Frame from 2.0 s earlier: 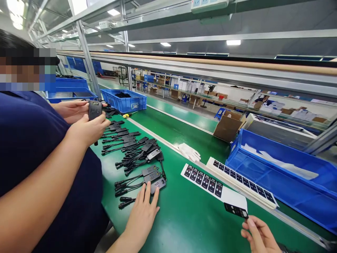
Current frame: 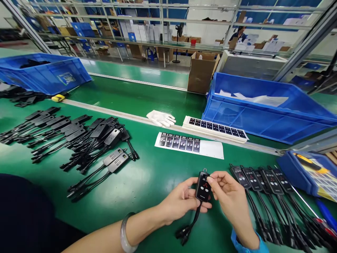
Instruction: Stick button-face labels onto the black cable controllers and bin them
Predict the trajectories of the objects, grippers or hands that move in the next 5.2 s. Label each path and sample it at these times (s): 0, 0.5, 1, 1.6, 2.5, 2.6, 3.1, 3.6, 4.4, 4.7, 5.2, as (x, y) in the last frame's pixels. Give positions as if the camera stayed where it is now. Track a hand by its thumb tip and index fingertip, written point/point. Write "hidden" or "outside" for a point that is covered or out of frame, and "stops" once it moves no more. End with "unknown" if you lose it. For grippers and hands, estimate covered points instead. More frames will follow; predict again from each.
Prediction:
black cable controller: (203, 187) (204, 188) (204, 189) (198, 184) (197, 186) (197, 187) (201, 193) stops
black button-face label: (204, 187) (205, 189) (205, 189) (198, 184) (197, 185) (197, 186) (201, 193) (200, 193) (201, 193) (202, 193) (199, 192)
left hand: (207, 204)/(207, 183) (208, 200)/(207, 185) (209, 203)/(207, 188) (195, 177)/(198, 181) (201, 184)/(201, 179) (201, 185)/(201, 180) (205, 196)/(208, 182) (206, 195)/(208, 185) (207, 202)/(207, 182) (208, 200)/(209, 185) (199, 182)/(206, 183)
right hand: (209, 178)/(210, 179) (208, 178)/(210, 179) (207, 177)/(211, 177) (194, 199)/(196, 167) (199, 183)/(197, 169) (199, 184)/(197, 169) (203, 179)/(194, 174) (198, 184)/(195, 169) (202, 178)/(193, 173) (207, 175)/(195, 172) (205, 177)/(195, 171)

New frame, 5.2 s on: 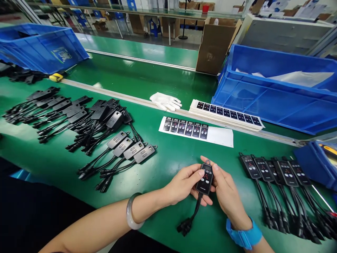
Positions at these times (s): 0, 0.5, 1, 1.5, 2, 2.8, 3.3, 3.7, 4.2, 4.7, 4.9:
black cable controller: (205, 179) (204, 181) (202, 182) (202, 181) (201, 176) (201, 178) (207, 161) (243, 163) hidden hidden hidden
black cable controller: (144, 153) (144, 153) (144, 153) (144, 153) (144, 153) (144, 153) (144, 153) (144, 153) (144, 153) (153, 159) (175, 158)
black button-face label: (205, 179) (204, 181) (202, 182) (202, 181) (201, 176) (201, 177) (208, 161) (243, 163) hidden hidden hidden
black button-face label: (204, 131) (204, 131) (204, 131) (204, 131) (204, 131) (204, 131) (204, 131) (204, 131) (207, 133) (217, 151) (220, 159)
left hand: (205, 169)/(213, 170) (209, 177)/(214, 172) (208, 179)/(213, 170) (206, 177)/(212, 168) (206, 175)/(210, 167) (207, 177)/(210, 165) (199, 167)/(202, 150) (179, 147)/(182, 135) (183, 148)/(182, 136) (143, 163)/(152, 154) (182, 171)/(179, 151)
right hand: (212, 164)/(201, 158) (211, 166)/(200, 159) (209, 172)/(201, 158) (206, 174)/(202, 156) (206, 175)/(204, 155) (204, 176)/(204, 156) (210, 170)/(208, 150) (253, 159)/(251, 150) (217, 126)/(216, 129) (230, 154)/(229, 153) (237, 160)/(232, 158)

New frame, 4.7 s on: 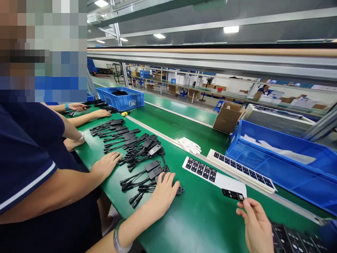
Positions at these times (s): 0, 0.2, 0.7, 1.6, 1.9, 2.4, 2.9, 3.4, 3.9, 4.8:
black cable controller: (176, 189) (199, 192) (217, 206) (226, 215) (226, 215) (226, 217) (227, 218) (220, 209) (218, 211) hidden
black button-face label: (233, 195) (236, 200) (238, 206) (228, 212) (228, 213) (228, 214) (229, 215) (221, 207) (219, 208) hidden
left hand: (171, 189)/(177, 184) (205, 204)/(203, 186) (223, 216)/(217, 202) (231, 225)/(228, 211) (231, 226)/(228, 212) (230, 226)/(228, 212) (230, 226)/(228, 214) (218, 198)/(221, 205) (222, 204)/(219, 204) (202, 189)/(201, 176)
right hand: (244, 200)/(243, 201) (250, 206)/(246, 204) (251, 207)/(249, 208) (232, 205)/(233, 210) (231, 206)/(233, 211) (231, 205)/(234, 212) (232, 205)/(235, 210) (212, 217)/(221, 195) (221, 210)/(222, 195) (220, 172)/(217, 171)

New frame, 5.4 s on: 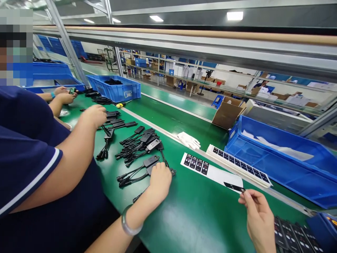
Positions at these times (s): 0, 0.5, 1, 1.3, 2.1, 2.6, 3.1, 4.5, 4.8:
black cable controller: (168, 172) (214, 192) (223, 209) (224, 210) (223, 211) (218, 205) (215, 206) hidden hidden
black button-face label: (234, 187) (236, 202) (225, 209) (225, 211) (224, 212) (218, 204) (216, 204) hidden hidden
black button-face label: (205, 168) (205, 168) (205, 168) (205, 168) (205, 168) (205, 168) (205, 168) (205, 168) (218, 169)
left hand: (167, 176)/(168, 174) (221, 201)/(216, 198) (228, 223)/(226, 205) (228, 222)/(227, 206) (228, 224)/(227, 207) (218, 199)/(219, 203) (222, 202)/(218, 201) (200, 187)/(197, 172) (200, 186)/(198, 171)
right hand: (245, 192)/(246, 193) (249, 202)/(247, 201) (232, 201)/(230, 203) (232, 202)/(231, 204) (229, 202)/(230, 205) (213, 208)/(217, 194) (219, 205)/(214, 192) (211, 166)/(209, 165) (227, 171)/(225, 171)

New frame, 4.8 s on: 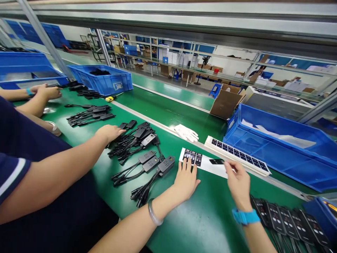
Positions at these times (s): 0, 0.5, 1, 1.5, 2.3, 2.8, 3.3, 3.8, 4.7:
black cable controller: (166, 164) (184, 167) (213, 200) (217, 205) (217, 207) (210, 198) (210, 196) (293, 216) hidden
black button-face label: (216, 162) (232, 189) (227, 199) (223, 202) (223, 204) (216, 196) (215, 194) (297, 217) hidden
left hand: (199, 180)/(196, 165) (185, 174)/(184, 164) (225, 213)/(219, 194) (227, 218)/(222, 197) (228, 215)/(222, 199) (213, 192)/(216, 190) (219, 194)/(216, 191) (198, 178)/(197, 166) (198, 182)/(194, 164)
right hand: (226, 163)/(224, 163) (242, 190)/(241, 189) (233, 193)/(232, 193) (227, 195)/(226, 195) (226, 195)/(227, 194) (205, 207)/(215, 183) (216, 197)/(215, 183) (298, 223)/(304, 219) (213, 160)/(211, 161)

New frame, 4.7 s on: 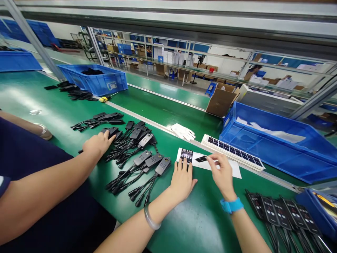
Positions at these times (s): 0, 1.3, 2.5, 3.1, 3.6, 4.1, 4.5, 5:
black cable controller: (163, 166) (221, 201) (222, 203) (217, 197) (214, 197) (278, 203) hidden hidden
black button-face label: (202, 159) (223, 201) (222, 203) (217, 196) (214, 195) (278, 202) hidden hidden
left hand: (195, 180)/(192, 163) (225, 218)/(225, 194) (226, 216)/(229, 198) (218, 192)/(221, 195) (219, 196)/(218, 189) (209, 190)/(211, 177) (186, 183)/(192, 163) (186, 178)/(192, 159)
right hand: (209, 158)/(208, 159) (230, 195)/(229, 194) (226, 196)/(226, 195) (206, 205)/(212, 185) (217, 196)/(216, 181) (276, 208)/(281, 203) (215, 164)/(210, 162) (205, 155)/(204, 156)

